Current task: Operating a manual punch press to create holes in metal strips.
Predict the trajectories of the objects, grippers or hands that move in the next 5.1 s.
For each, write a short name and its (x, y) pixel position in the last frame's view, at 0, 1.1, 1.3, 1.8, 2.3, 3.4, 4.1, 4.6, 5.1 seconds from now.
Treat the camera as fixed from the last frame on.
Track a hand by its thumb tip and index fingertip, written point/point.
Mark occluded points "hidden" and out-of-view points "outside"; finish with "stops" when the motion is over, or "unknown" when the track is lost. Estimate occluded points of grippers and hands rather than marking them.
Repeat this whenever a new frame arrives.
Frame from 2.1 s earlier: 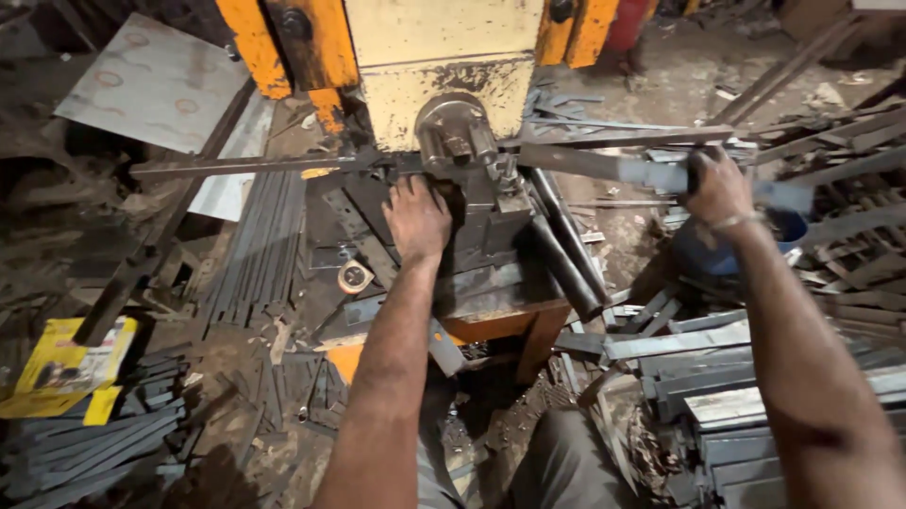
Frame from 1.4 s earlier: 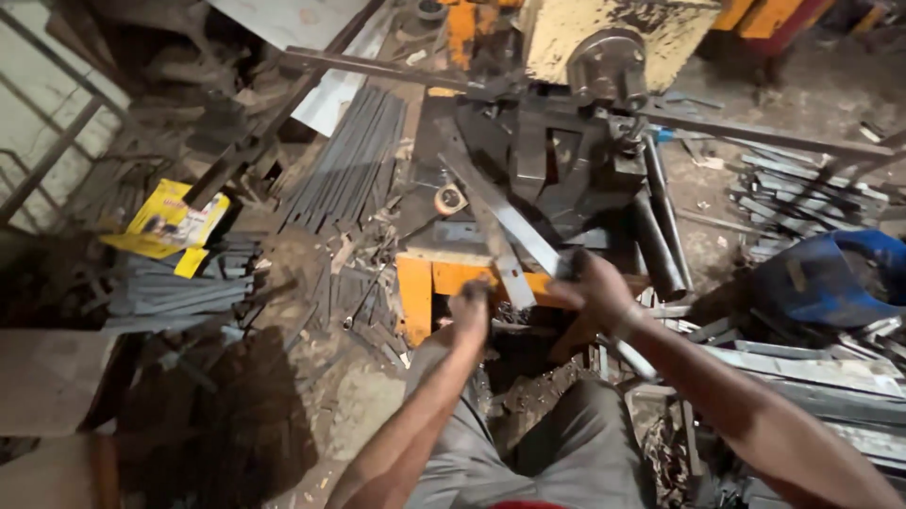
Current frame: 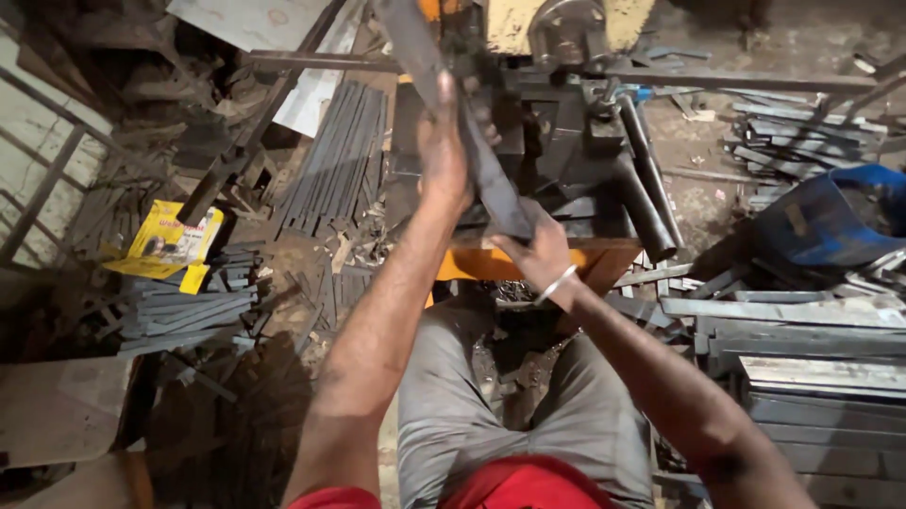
flat steel strip with punched holes: (456, 120) (519, 79) (513, 83) (513, 95) (511, 92) (519, 80) (520, 86) (421, 107) (367, 239)
flat steel strip with punched holes: (456, 120) (515, 80) (510, 85) (509, 96) (508, 94) (515, 82) (517, 88) (417, 109) (364, 241)
left hand: (444, 77)/(477, 84) (500, 9)/(557, 12) (487, 14)/(541, 13) (548, 62)/(555, 66) (545, 55)/(556, 56) (551, 30)/(552, 37) (560, 39)/(566, 38) (417, 58)/(422, 55) (235, 212)/(262, 200)
right hand: (489, 238)/(515, 199) (505, 209)/(530, 186) (503, 214)/(525, 189) (504, 218)/(527, 191) (504, 223)/(531, 193) (502, 226)/(530, 202) (505, 226)/(530, 209) (536, 238)/(564, 210) (569, 289)/(581, 245)

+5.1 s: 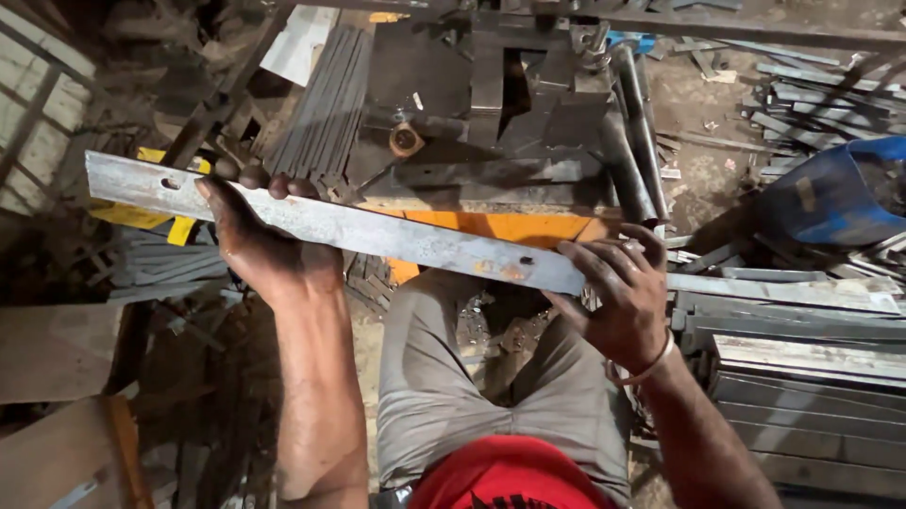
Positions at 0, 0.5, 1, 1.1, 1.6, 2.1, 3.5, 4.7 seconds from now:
flat steel strip with punched holes: (337, 226) (431, 254) (478, 267) (481, 266) (481, 259) (475, 257) (495, 218) (468, 43)
flat steel strip with punched holes: (337, 226) (431, 254) (478, 267) (481, 266) (481, 259) (475, 257) (427, 211) (468, 43)
left hand: (198, 190)/(229, 178) (362, 245)/(390, 226) (409, 268)/(440, 234) (416, 266)/(448, 231) (447, 267)/(451, 246) (426, 261)/(446, 241) (224, 215)/(232, 167) (430, 40)/(480, 5)
right hand: (548, 288)/(563, 245) (554, 302)/(567, 257) (604, 290)/(621, 256) (605, 291)/(622, 259) (591, 297)/(608, 259) (585, 298)/(600, 262) (772, 243)/(736, 256) (511, 160)/(528, 125)

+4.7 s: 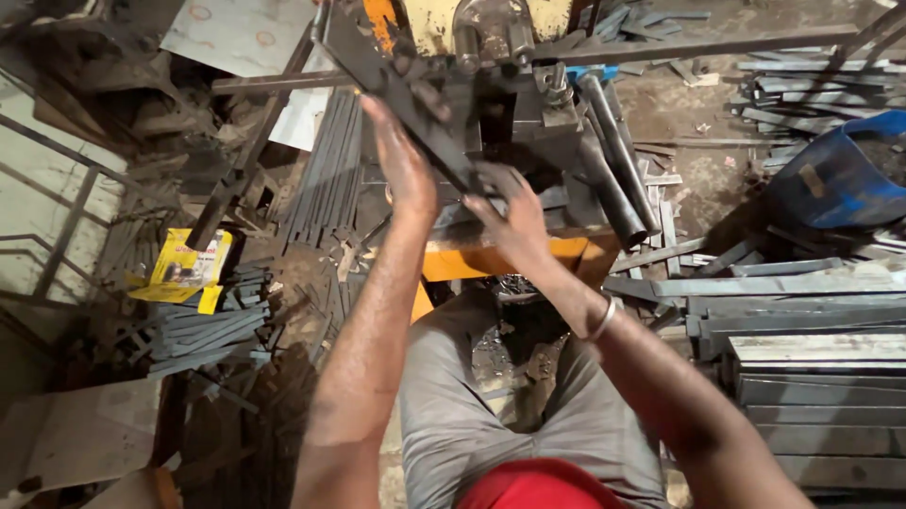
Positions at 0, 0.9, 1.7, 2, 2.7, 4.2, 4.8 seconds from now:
flat steel strip with punched holes: (403, 106) (483, 93) (478, 100) (473, 96) (470, 103) (474, 113) (473, 112)
left hand: (362, 113)/(408, 72) (438, 62)/(504, 57) (490, 71)/(494, 70) (484, 61)/(488, 59) (488, 71)/(494, 69) (490, 82)/(494, 81) (445, 86)/(493, 89)
right hand: (466, 202)/(477, 167) (484, 234)/(504, 207) stops

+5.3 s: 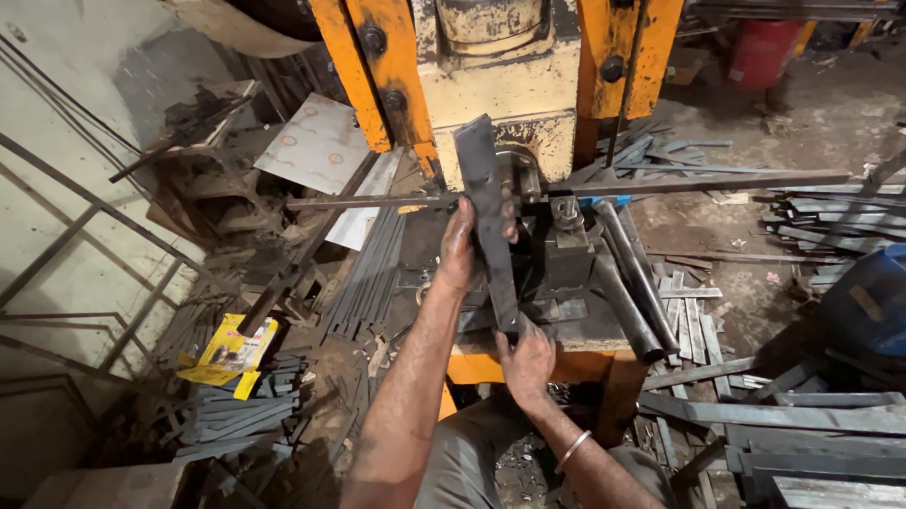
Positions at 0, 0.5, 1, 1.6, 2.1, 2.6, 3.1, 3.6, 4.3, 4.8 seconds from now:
flat steel strip with punched holes: (491, 226) (487, 224) (487, 223) (487, 222) (488, 221) (486, 224) (487, 219) (450, 283) (497, 366) (504, 373)
left hand: (458, 201)/(504, 193) (455, 201)/(498, 190) (454, 200)/(502, 190) (493, 205)/(500, 197) (500, 205)/(509, 196) (493, 204)/(503, 203) (493, 202)/(504, 193) (422, 259)/(442, 248) (424, 367)/(456, 351) (425, 373)/(449, 366)
right hand: (499, 335)/(520, 312) (498, 333)/(522, 311) (499, 334)/(521, 312) (500, 335)/(523, 313) (501, 334)/(524, 312) (497, 336)/(523, 312) (499, 334)/(521, 311) (525, 370)/(544, 345) (656, 406)/(667, 373) (669, 416)/(677, 378)

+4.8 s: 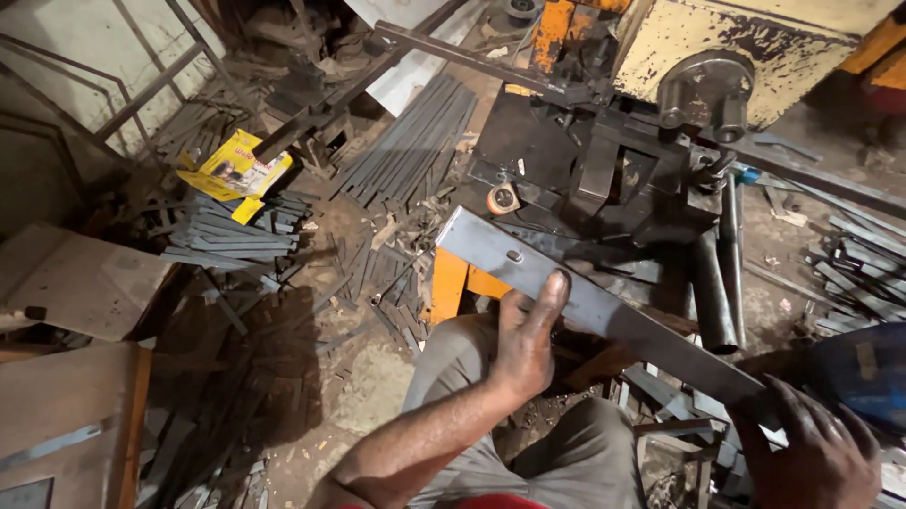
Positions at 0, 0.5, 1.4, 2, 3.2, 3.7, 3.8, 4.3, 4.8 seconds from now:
flat steel strip with punched holes: (602, 311) (592, 302) (562, 220) (556, 212) (566, 217) (561, 213) (553, 184) (531, 138) (525, 138)
left hand: (551, 283)/(571, 285) (545, 265)/(568, 263) (558, 250)/(561, 245) (525, 268)/(532, 268) (497, 224)/(502, 227) (530, 145)/(523, 141) (526, 131)/(541, 126) (527, 115)/(556, 95) (540, 139)/(557, 113)
right hand: (737, 408)/(766, 380) (721, 406)/(744, 373) (574, 284)/(607, 285) (571, 262)/(601, 250) (595, 279)/(622, 264) (556, 264)/(555, 252) (541, 219)/(538, 208) (517, 154)/(513, 159) (511, 155)/(508, 159)

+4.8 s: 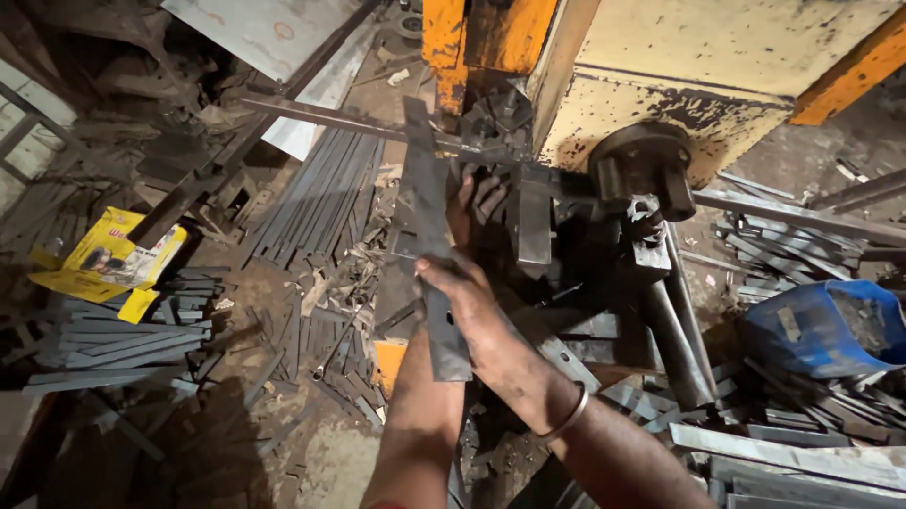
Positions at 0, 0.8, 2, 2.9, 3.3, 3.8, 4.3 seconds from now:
flat steel strip with punched holes: (433, 238) (424, 244) (454, 225) (406, 231) (394, 240) (381, 234) (403, 234)
left hand: (451, 203)/(464, 166) (460, 199)/(468, 162) (426, 252)/(466, 188) (473, 192)/(464, 161) (476, 193)/(471, 164) (482, 193)/(475, 161) (459, 207)/(476, 167)
right hand: (419, 265)/(417, 265) (413, 282)/(405, 278) (439, 256)/(439, 253) (416, 281)/(410, 277) (403, 290)/(395, 288) (402, 289)/(390, 273) (409, 284)/(403, 288)

